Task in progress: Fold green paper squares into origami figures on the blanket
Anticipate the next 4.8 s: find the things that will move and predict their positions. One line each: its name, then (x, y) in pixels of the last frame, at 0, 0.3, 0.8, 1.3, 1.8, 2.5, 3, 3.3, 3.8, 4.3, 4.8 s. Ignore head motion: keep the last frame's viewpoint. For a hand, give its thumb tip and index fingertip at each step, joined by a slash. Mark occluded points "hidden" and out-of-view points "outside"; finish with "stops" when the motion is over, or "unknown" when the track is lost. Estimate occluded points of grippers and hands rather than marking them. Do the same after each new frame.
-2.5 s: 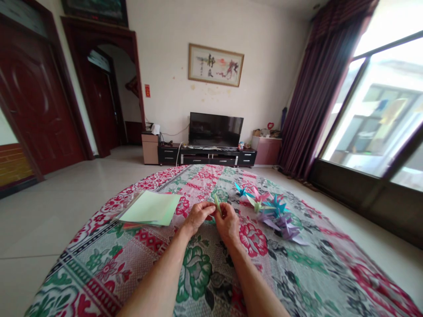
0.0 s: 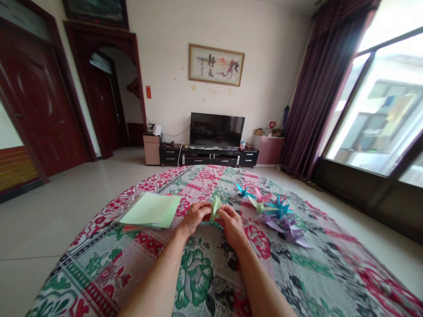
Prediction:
right hand: (219, 209)/(219, 209) (219, 209)/(219, 209) (218, 209)/(218, 209) (218, 210)/(218, 211) (217, 211)/(218, 211) (214, 207)/(214, 203) (224, 202)/(217, 201) (219, 207)/(219, 201) (221, 209)/(219, 203) (223, 206)/(221, 204) (221, 206)/(220, 208)

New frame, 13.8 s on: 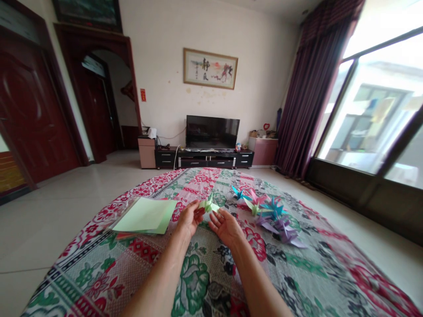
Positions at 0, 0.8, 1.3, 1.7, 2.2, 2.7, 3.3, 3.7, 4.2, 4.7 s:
left hand: (199, 202)/(200, 201) (201, 203)/(201, 201) (211, 207)/(213, 206) (211, 209)/(212, 206) (208, 208)/(212, 202) (209, 206)/(214, 204) (205, 204)/(209, 203) (206, 206)/(209, 204) (208, 207)/(213, 206) (209, 208)/(214, 207)
right hand: (219, 209)/(220, 208) (215, 211)/(216, 205) (217, 210)/(218, 207) (216, 211)/(217, 207) (215, 212)/(216, 209) (214, 212)/(215, 209) (214, 210)/(217, 205) (212, 209)/(210, 207) stops

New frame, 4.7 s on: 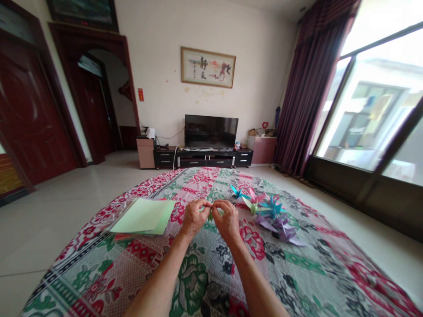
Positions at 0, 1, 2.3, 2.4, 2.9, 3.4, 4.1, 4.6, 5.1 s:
right hand: (215, 208)/(211, 207) (215, 209)/(211, 207) (213, 210)/(210, 210) (213, 210)/(211, 208) (212, 210)/(210, 209) (214, 210)/(213, 211) (216, 206)/(219, 199) (208, 210)/(212, 203) (210, 209)/(213, 203)

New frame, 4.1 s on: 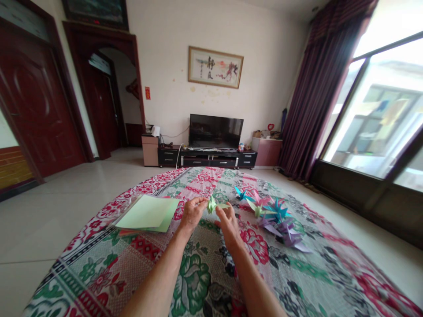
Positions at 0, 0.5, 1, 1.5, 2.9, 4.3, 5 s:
right hand: (220, 206)/(224, 200) (213, 211)/(216, 204) stops

